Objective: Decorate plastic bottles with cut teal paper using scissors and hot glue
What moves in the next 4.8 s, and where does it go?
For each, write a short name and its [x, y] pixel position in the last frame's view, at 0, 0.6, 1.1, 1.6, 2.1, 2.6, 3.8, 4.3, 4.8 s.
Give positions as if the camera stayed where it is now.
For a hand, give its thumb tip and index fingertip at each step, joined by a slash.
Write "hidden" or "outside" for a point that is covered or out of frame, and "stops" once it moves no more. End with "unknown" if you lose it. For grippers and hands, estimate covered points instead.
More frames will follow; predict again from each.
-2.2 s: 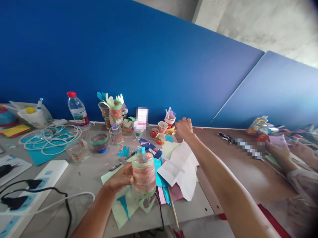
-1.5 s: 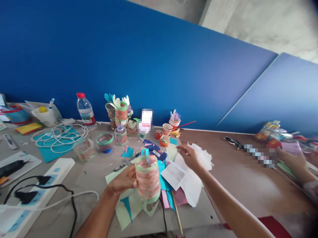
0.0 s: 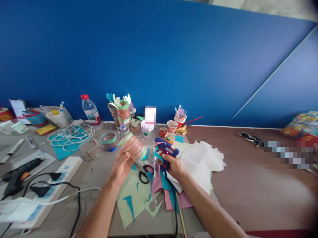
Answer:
pink and green painted plastic bottle: [134, 148] [137, 150] [138, 149] [138, 150] [140, 150] [139, 150] [140, 150] [138, 149] [144, 151]
blue hot glue gun: [167, 149] [167, 149] [166, 152] [165, 154] [167, 156] [166, 156] [166, 155] [166, 154] [168, 152]
left hand: [130, 152]/[134, 141] [133, 152]/[138, 144] [139, 153]/[140, 144] [137, 152]/[140, 147] [140, 154]/[140, 149] [140, 154]/[128, 140] [143, 156]/[132, 145] [137, 151]/[134, 147] [140, 153]/[141, 150]
right hand: [163, 155]/[161, 154] [164, 151]/[158, 152] [164, 157]/[155, 157] [163, 160]/[157, 165] [164, 162]/[158, 165] [164, 162]/[159, 166] [163, 160]/[158, 164] [163, 160]/[158, 163] [166, 156]/[159, 159]

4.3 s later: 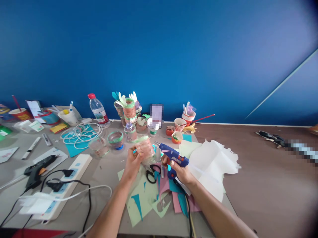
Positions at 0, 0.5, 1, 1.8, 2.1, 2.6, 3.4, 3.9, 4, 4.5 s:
blue hot glue gun: [173, 155] [176, 152] [173, 155] [169, 159] [168, 159] [168, 159] [170, 158] stops
left hand: [143, 151]/[140, 146] [146, 153]/[147, 149] [143, 151]/[149, 146] [150, 155]/[144, 147] [150, 155]/[144, 147] [150, 155]/[144, 147] [151, 154]/[148, 148] [150, 154]/[148, 148] stops
right hand: [171, 161]/[165, 164] [174, 157]/[166, 160] [170, 160]/[163, 161] [162, 166]/[165, 170] [162, 165]/[169, 170] [162, 164]/[171, 170] [164, 163]/[173, 170] [162, 163]/[172, 171] [163, 162]/[172, 169] [164, 161]/[172, 170]

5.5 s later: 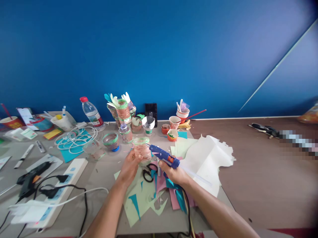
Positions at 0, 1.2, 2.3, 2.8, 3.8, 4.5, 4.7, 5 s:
pink and green painted plastic bottle: [142, 150] [141, 149] [141, 149] [127, 143] [122, 143] [110, 146] [111, 146] [120, 145]
blue hot glue gun: [164, 156] [164, 157] [167, 152] [160, 154] [152, 174] stops
teal petal-shaped paper cutout: hidden hidden hidden hidden hidden [134, 149] [134, 148] [143, 137]
left hand: [143, 154]/[144, 148] [145, 154]/[143, 148] [140, 154]/[142, 148] [125, 148]/[128, 144] [124, 148]/[122, 142] [115, 152]/[111, 148] [116, 151]/[112, 146] [124, 150]/[119, 144]
right hand: [158, 161]/[167, 169] [157, 162]/[159, 170] [163, 155]/[163, 164] [156, 164]/[155, 156] [152, 157]/[151, 154] [137, 152]/[137, 145] [137, 151]/[136, 146] [143, 141]/[143, 139]

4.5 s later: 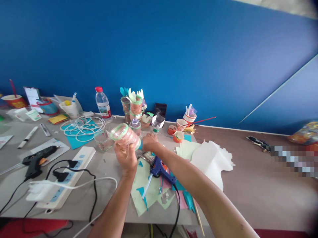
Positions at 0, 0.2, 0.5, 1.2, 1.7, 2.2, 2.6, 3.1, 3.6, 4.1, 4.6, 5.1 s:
pink and green painted plastic bottle: [127, 137] [127, 137] [134, 138] [154, 145] [157, 147] [159, 148] [160, 148] [160, 150] [161, 151] stops
teal petal-shaped paper cutout: [141, 145] [141, 143] [153, 133] [175, 140] [172, 139] [173, 138] [175, 142] [173, 140] [172, 141] [172, 140] stops
left hand: [132, 142]/[126, 139] [133, 142]/[126, 138] [139, 143]/[132, 137] [158, 148]/[153, 143] [159, 150]/[156, 144] [162, 151]/[159, 146] [162, 152]/[159, 146] [163, 153]/[159, 146] stops
right hand: [144, 148]/[143, 141] [144, 146]/[143, 141] [153, 137]/[153, 136] [173, 141]/[172, 140] [172, 142]/[171, 143] [173, 141]/[172, 141] [174, 142]/[173, 143] [173, 143]/[173, 142] [172, 143]/[171, 143] [171, 143]/[171, 142] [171, 143]/[171, 137] [169, 144]/[174, 127]

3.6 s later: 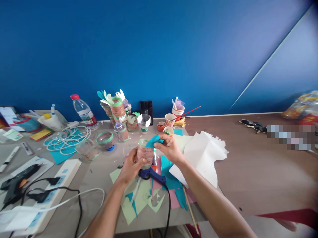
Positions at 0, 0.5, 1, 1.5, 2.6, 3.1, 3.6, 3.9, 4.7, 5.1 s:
pink and green painted plastic bottle: [146, 153] [146, 154] [146, 155] [146, 155] [144, 160] [139, 150] [143, 149] [143, 149] [135, 147] [134, 146]
teal petal-shaped paper cutout: [153, 141] [153, 141] [153, 140] [153, 139] [148, 141] [144, 135] [153, 139] [153, 139] [127, 134] [124, 136]
left hand: [147, 157]/[145, 149] [147, 158]/[147, 150] [147, 158]/[147, 151] [145, 158]/[147, 149] [139, 162]/[146, 153] [142, 154]/[139, 145] [146, 158]/[139, 145] [146, 158]/[139, 144] [131, 151]/[137, 142] [132, 152]/[136, 143]
right hand: [152, 144]/[153, 143] [153, 144]/[153, 143] [154, 143]/[153, 137] [150, 145]/[157, 125] [156, 146]/[148, 134] [153, 145]/[151, 131] [147, 147]/[150, 131] [148, 148]/[150, 131] [143, 159]/[140, 145] [146, 156]/[145, 138]

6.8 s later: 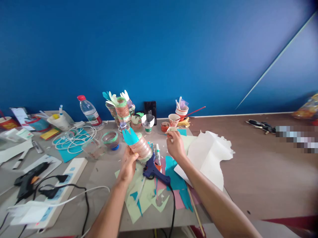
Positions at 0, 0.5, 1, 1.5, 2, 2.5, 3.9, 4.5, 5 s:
pink and green painted plastic bottle: [140, 147] [127, 142] [124, 143] [123, 142] [130, 144] stops
teal petal-shaped paper cutout: [130, 137] [116, 136] [113, 136] [116, 136] [132, 137] [136, 136] [138, 139] stops
white tissue sheet: [206, 159] [206, 159] [206, 159] [206, 159] [206, 159] [206, 159] [206, 159] [208, 154] [211, 138]
teal paper sheet: [174, 174] [174, 174] [174, 174] [174, 174] [174, 174] [173, 174] [166, 158] stops
long wooden stick: [195, 210] [195, 210] [195, 210] [195, 210] [195, 210] [195, 210] [195, 210] [218, 210] [205, 197]
left hand: [137, 153]/[137, 143] [129, 148]/[125, 142] [125, 148]/[120, 145] [127, 147]/[123, 144] [135, 149]/[130, 144] [135, 149]/[129, 144] [130, 151]/[122, 142] [130, 149]/[120, 140] [138, 155]/[141, 151]
right hand: [167, 137]/[165, 135] [160, 140]/[157, 136] [161, 141]/[159, 137] [158, 140]/[158, 134] [173, 149]/[169, 148] [173, 159]/[164, 154] [190, 187]/[180, 190] [194, 177]/[190, 167] [217, 152]/[212, 151]

